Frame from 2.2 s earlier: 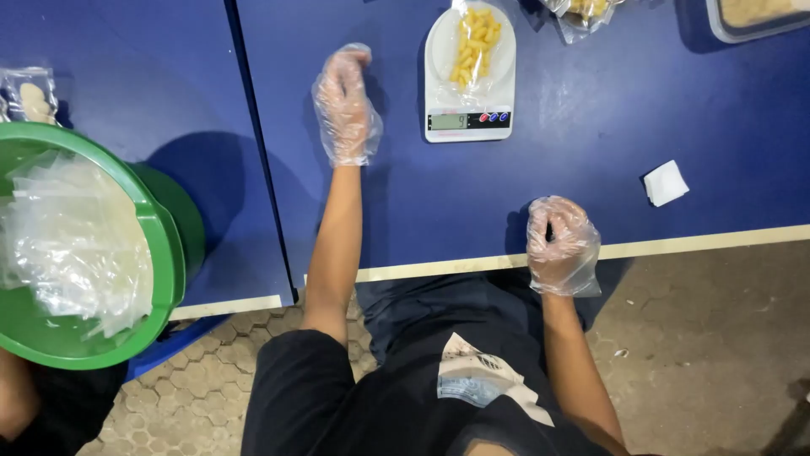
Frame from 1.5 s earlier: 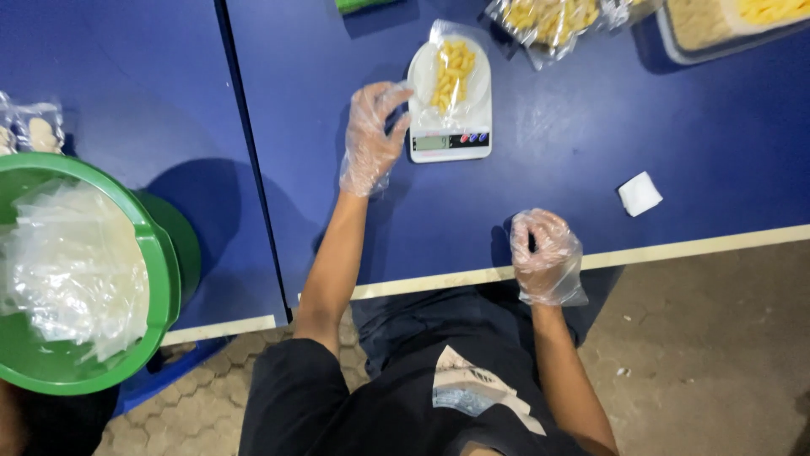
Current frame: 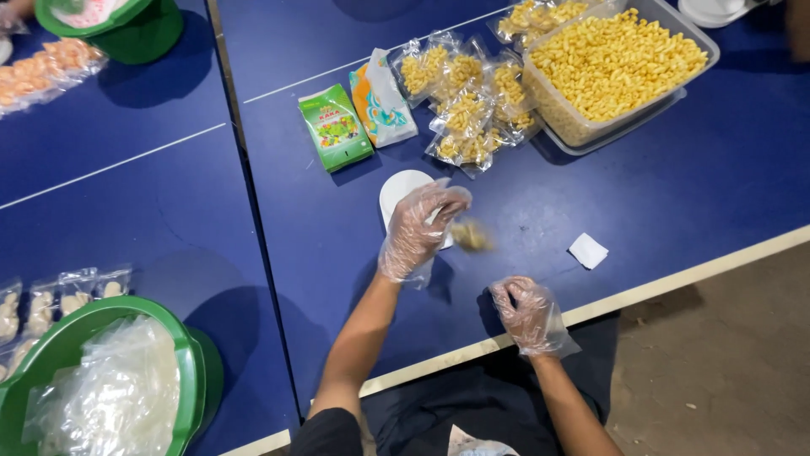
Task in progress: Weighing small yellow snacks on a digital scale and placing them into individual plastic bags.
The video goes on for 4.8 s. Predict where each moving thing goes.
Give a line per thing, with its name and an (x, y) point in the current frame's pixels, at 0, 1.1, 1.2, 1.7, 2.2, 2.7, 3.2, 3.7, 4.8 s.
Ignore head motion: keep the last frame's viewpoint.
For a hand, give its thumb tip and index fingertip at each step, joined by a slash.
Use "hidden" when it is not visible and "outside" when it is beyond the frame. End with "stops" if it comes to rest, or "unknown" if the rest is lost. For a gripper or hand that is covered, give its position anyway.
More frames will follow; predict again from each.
clear plastic bag of yellow snacks: (468, 234) (482, 282) (488, 295) (481, 306) (452, 333) (486, 318) (472, 303) (467, 304) (471, 289)
left hand: (471, 208)/(470, 200) (485, 295)/(491, 278) (494, 271)/(495, 258) (486, 277)/(488, 279) (482, 317)/(486, 307) (491, 337)/(501, 287) (481, 328)/(489, 280) (476, 329)/(492, 273) (482, 322)/(496, 236)
right hand: (491, 284)/(499, 293) (486, 276)/(499, 259) (489, 278)/(501, 264) (517, 282)/(511, 290) (496, 329)/(510, 335) (543, 309)/(545, 323) (517, 300)/(534, 319) (507, 305)/(525, 326) (528, 288)/(533, 321)

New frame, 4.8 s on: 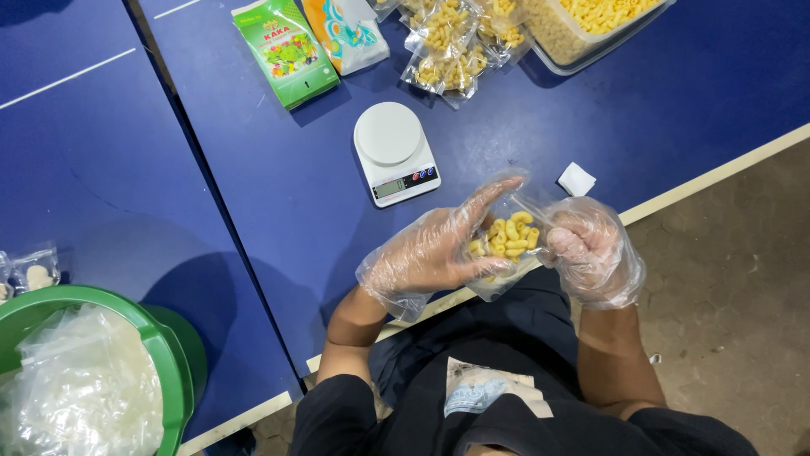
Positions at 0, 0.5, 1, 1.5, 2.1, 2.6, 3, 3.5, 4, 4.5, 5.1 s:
clear plastic bag of yellow snacks: (509, 238) (509, 243) (510, 199) (456, 88) outside outside stops
small clear plastic zip bag: hidden hidden hidden hidden hidden hidden hidden hidden (83, 403) (428, 282) (521, 311)
left hand: (514, 271)/(524, 172) (517, 276)/(530, 174) (513, 240)/(490, 138) (451, 347)/(444, 249) (472, 321)/(477, 234) (514, 250)/(522, 183) (413, 296)/(393, 240) (148, 327)/(85, 335) (82, 380)/(75, 378) (420, 293)/(428, 273) (545, 362)/(536, 306)
right hand: (551, 226)/(551, 259) (550, 227)/(549, 256) (486, 214)/(496, 241) (467, 108)/(477, 125) (471, 25)/(475, 42) (489, 190)/(488, 185) (483, 166)/(485, 165) (467, 138)/(470, 139) (465, 140)/(465, 140) (468, 284)/(446, 269) (512, 307)/(513, 309)

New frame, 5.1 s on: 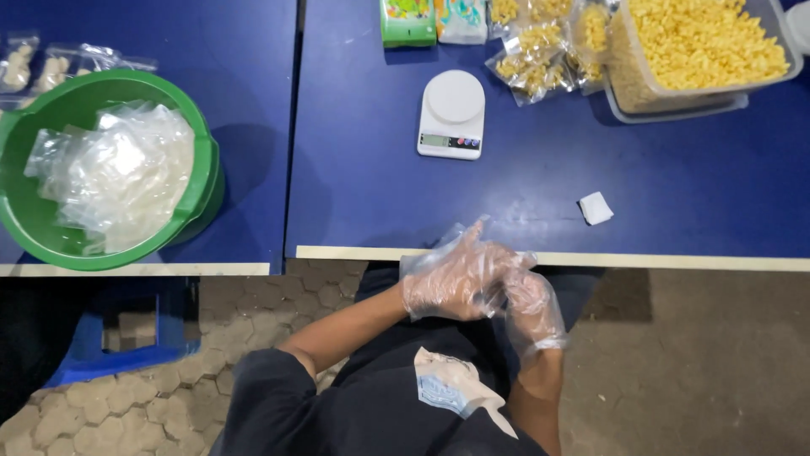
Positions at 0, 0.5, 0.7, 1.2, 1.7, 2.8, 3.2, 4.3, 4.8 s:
small clear plastic zip bag: (504, 279) (495, 250) (491, 243) (487, 233) (479, 239) (480, 258) (467, 247) (482, 225) (473, 238)
left hand: (507, 321)/(520, 269) (497, 262)/(496, 244) (496, 252)/(492, 243) (487, 245)/(489, 238) (491, 249)/(474, 250) (481, 267)/(498, 242) (464, 254)/(473, 257) (497, 235)/(486, 238) (487, 238)/(479, 235)
right hand: (496, 278)/(496, 285) (499, 251)/(503, 248) (484, 238)/(489, 238) (483, 234)/(479, 234) (485, 241)/(484, 235) (460, 273)/(466, 274) (452, 276)/(447, 264) (457, 250)/(474, 252) (505, 267)/(500, 243)

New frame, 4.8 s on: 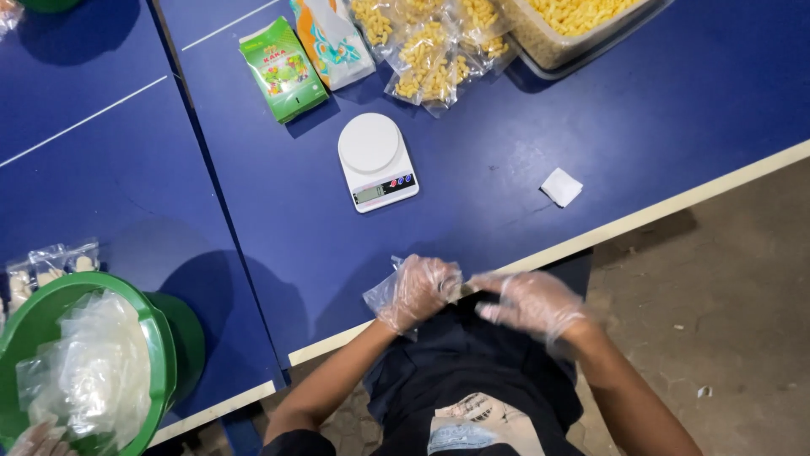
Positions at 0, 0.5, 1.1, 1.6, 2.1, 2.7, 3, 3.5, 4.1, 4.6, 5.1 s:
small clear plastic zip bag: (448, 284) (486, 164) (517, 108) (529, 65) stops
handful of yellow snacks: hidden hidden hidden hidden (560, 4) (541, 7) (534, 16) (535, 17) (531, 67) stops
left hand: (462, 278)/(453, 278) (514, 159)/(500, 162) (539, 97)/(530, 105) (544, 51)/(539, 46) (551, 53)/(544, 50) (541, 60)/(542, 52) (546, 45)/(539, 46) stops
right hand: (483, 315)/(472, 285) (502, 286)/(496, 257) (568, 22)/(562, 2) (553, 15)/(547, 4) (564, 2)/(546, 2) (534, 10)/(536, 4) (531, 19)/(530, 19) (533, 17)/(528, 24) (539, 15)/(533, 12) (545, 27)/outside (553, 24)/(538, 8)

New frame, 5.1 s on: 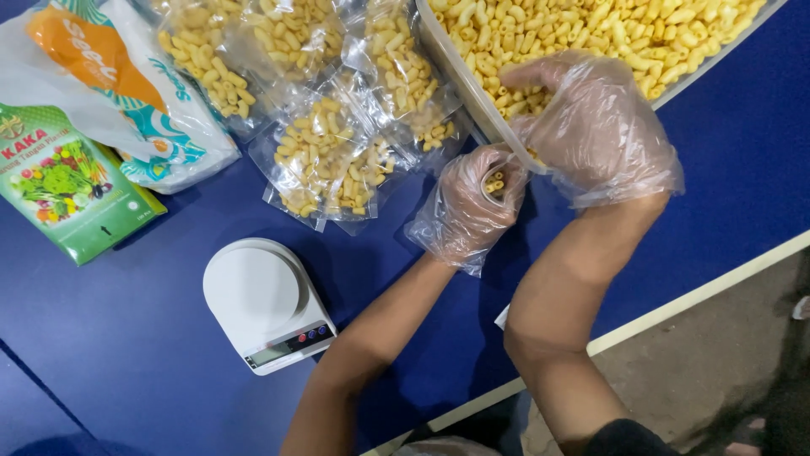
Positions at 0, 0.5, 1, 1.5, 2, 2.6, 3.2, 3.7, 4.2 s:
small clear plastic zip bag: (495, 184) (480, 176) (468, 161) (469, 162) (469, 163) (469, 161) (472, 160) (473, 164) (461, 166)
handful of yellow snacks: (494, 184) (479, 176) (467, 161) (468, 162) (468, 163) (468, 163) hidden hidden hidden
handful of yellow snacks: hidden hidden (541, 98) (569, 87) (550, 108) (511, 124) (497, 134) (507, 144) (600, 93)
left hand: (518, 166)/(514, 160) (503, 152)/(499, 152) (492, 138)/(487, 141) (486, 141)/(483, 130) (486, 142)/(483, 134) (486, 140)/(483, 130) (490, 143)/(487, 128) (491, 142)/(486, 125) (481, 145)/(475, 137)
right hand: (530, 116)/(509, 81) (512, 124)/(508, 85) (540, 101)/(519, 88) (536, 91)/(538, 69) (523, 117)/(530, 95) (480, 138)/(488, 116) (487, 132)/(473, 126) (488, 135)/(474, 135) (576, 83)/(560, 79)

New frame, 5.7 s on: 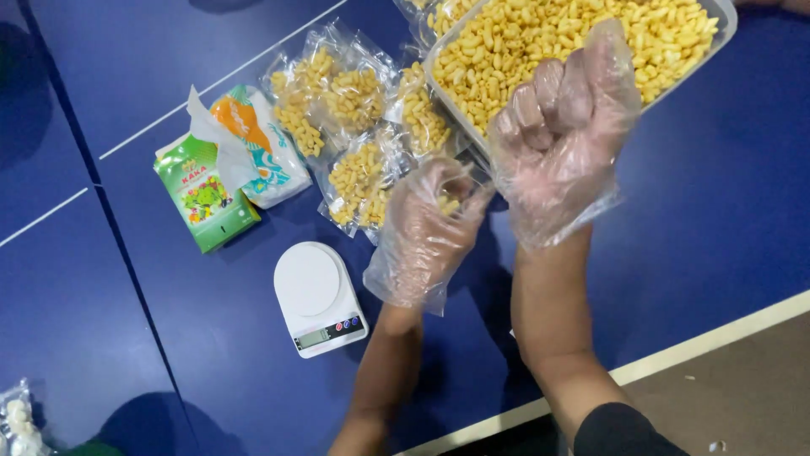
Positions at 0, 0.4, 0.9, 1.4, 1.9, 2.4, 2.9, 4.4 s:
small clear plastic zip bag: (452, 199) (445, 202) (452, 259) (487, 274) (422, 240) (357, 280) (393, 305) (430, 216)
left hand: (482, 186)/(464, 176) (476, 176)/(472, 194) (472, 261)/(457, 257) (472, 276)/(483, 270) (435, 228)/(437, 228) (370, 277)/(365, 263) (369, 293)/(360, 306) (457, 207)/(442, 201)
right hand: (605, 42)/(579, 131) (441, 146)/(416, 172) (505, 89)/(494, 106) (582, 94)/(540, 95) (660, 53)/(601, 20) (603, 76)/(559, 65) (622, 72)/(581, 51) (562, 77)/(537, 163)

